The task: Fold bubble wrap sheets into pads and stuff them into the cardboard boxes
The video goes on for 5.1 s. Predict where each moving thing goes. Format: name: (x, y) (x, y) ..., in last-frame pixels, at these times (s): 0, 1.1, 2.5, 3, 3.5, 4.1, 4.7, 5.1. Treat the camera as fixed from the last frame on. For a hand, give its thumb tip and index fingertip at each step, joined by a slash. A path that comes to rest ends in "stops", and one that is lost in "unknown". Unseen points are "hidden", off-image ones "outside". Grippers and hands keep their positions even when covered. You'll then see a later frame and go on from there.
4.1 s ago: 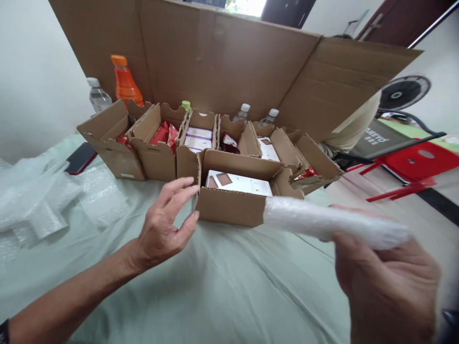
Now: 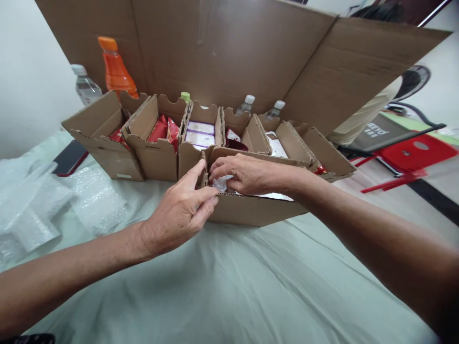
cardboard box with white carton: (251, 196) (241, 194) (317, 236) (346, 237) (347, 226) (337, 179) (333, 167) (333, 167)
cardboard box with snack bag: (323, 158) (323, 158) (323, 158) (323, 158) (323, 158) (323, 158) (323, 158) (379, 224)
left hand: (212, 198)/(218, 199) (222, 218)/(215, 194) (307, 339)/(288, 266) outside/(387, 326) (279, 265)/(284, 247) (287, 272)/(288, 253) (289, 272)/(288, 253) (273, 248)/(265, 217)
right hand: (227, 182)/(210, 188) (277, 225)/(276, 209) outside/(414, 257) outside/(425, 252) (366, 275)/(364, 260) (352, 209)/(351, 202) (345, 194)/(341, 183) (354, 230)/(338, 225)

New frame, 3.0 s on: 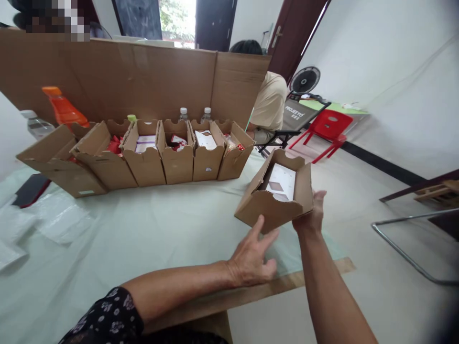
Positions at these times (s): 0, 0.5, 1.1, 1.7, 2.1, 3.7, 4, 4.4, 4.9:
cardboard box with white carton: (277, 192) (277, 184) (267, 153) (251, 149) stops
cardboard box with snack bag: (233, 150) (233, 150) (233, 150) (233, 150) (238, 166) (183, 175) (192, 171) stops
left hand: (270, 263)/(277, 228) (227, 223)/(230, 210) (233, 226)/(234, 214) (234, 226)/(234, 214) (220, 212)/(212, 192) (159, 207)/(156, 190) (160, 206)/(160, 190) (167, 217)/(159, 200) (89, 232)/(82, 222)
right hand: (324, 192)/(292, 179) (274, 207)/(278, 200) (270, 170)/(270, 166) (252, 159)/(250, 153) (250, 177)/(245, 178) (209, 200)/(210, 197) (213, 199)/(216, 200) stops

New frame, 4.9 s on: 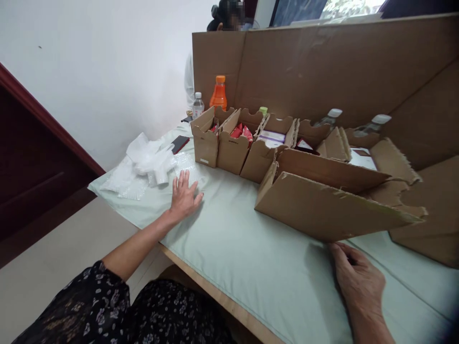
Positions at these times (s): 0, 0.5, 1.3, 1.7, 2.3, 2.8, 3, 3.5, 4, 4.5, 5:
bubble wrap sheet: (188, 173) (238, 222) (223, 265) (253, 267) (246, 265) (250, 266) (252, 268) (249, 265) (249, 265) (251, 258) (250, 248)
left hand: (200, 194)/(197, 184) (222, 246)/(237, 247) (202, 245)/(208, 232) (219, 239)/(226, 234) (249, 261)/(255, 238) (237, 253)/(240, 228) (236, 251)/(239, 227) (224, 266)/(240, 254) (224, 280)/(236, 256) (216, 260)/(233, 247) (222, 238)/(222, 241)
right hand: (332, 246)/(331, 247) (347, 251)/(340, 251) (270, 291)/(263, 245) (290, 253)/(293, 242) (250, 250)/(247, 228) (273, 268)/(282, 245) (294, 289)/(300, 265) (264, 297)/(261, 273) (263, 338)/(260, 308) (287, 315)/(279, 311) (286, 267)/(285, 261)

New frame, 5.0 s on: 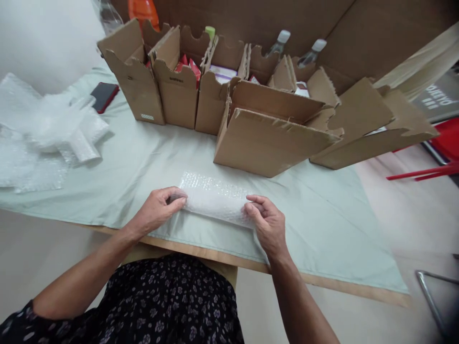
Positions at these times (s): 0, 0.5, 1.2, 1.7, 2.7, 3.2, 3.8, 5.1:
left hand: (186, 199)/(187, 201) (192, 185)/(191, 189) (192, 181)/(193, 177) (190, 180)/(193, 171) (186, 178)/(187, 164) (217, 205)/(220, 189) (202, 205)/(203, 188) (193, 199)/(202, 189)
right hand: (246, 204)/(245, 199) (248, 210)/(250, 198) (249, 199)/(250, 204) (255, 198)/(256, 192) (240, 203)/(237, 195) (240, 203)/(237, 195) (241, 204)/(238, 198) (238, 218)/(230, 215)

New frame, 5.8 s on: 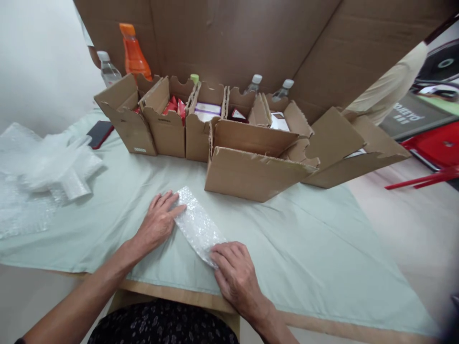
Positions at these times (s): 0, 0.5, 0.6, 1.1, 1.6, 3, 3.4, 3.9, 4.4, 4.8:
bubble wrap sheet: (199, 227) (200, 228) (199, 232) (185, 215) (183, 218) (175, 218) (174, 213) (178, 236) (190, 250) (214, 251)
left hand: (166, 214)/(185, 206) (166, 215)/(186, 206) (164, 216)/(186, 205) (189, 254)/(197, 246) unknown
right hand: (221, 261)/(208, 261) (230, 253)/(217, 249) (225, 257)/(213, 254) (206, 242)/(203, 248) (200, 242)/(198, 242) (184, 237)/(178, 233) (182, 233)/(176, 226) (187, 233)/(182, 231) (197, 246)/(197, 233) (216, 258)/(212, 247)

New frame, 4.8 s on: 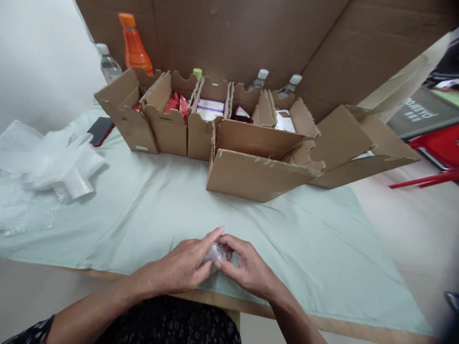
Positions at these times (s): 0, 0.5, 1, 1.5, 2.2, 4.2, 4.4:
cardboard box with snack bag: (260, 162) (263, 163) (260, 167) (257, 164) (256, 164) (306, 206) (304, 202)
bubble wrap sheet: (215, 252) (262, 238) (270, 141) (222, 157) (286, 207) stops
left hand: (210, 264)/(224, 229) (228, 163)/(237, 153) (227, 176)/(238, 173) (224, 171)/(239, 169) (224, 175)/(217, 147) (276, 290)/(287, 243) (286, 293)/(292, 244)
right hand: (216, 259)/(213, 248) (284, 235)/(283, 232) (276, 139)/(274, 139) (226, 153)/(223, 157) (286, 189)/(293, 178) unknown

